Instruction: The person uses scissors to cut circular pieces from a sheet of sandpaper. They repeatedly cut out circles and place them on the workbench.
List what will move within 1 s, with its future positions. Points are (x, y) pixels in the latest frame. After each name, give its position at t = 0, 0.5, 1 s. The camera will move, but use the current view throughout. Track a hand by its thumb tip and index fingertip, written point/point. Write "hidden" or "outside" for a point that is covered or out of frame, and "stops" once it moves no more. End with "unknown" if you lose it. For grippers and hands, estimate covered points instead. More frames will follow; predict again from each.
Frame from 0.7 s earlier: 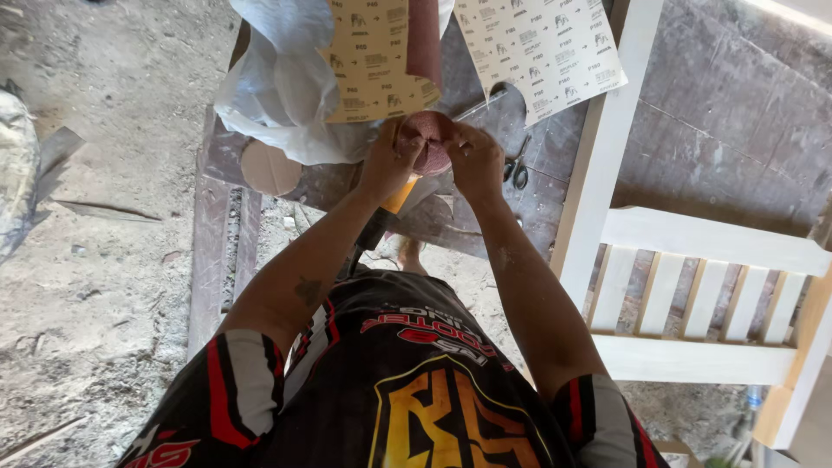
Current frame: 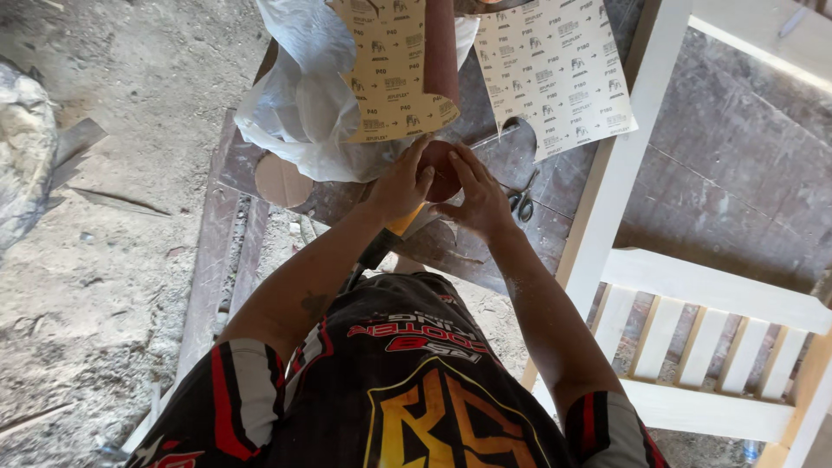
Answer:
right hand: (436, 203)/(453, 151) (449, 175)/(465, 145) (445, 159)/(458, 151)

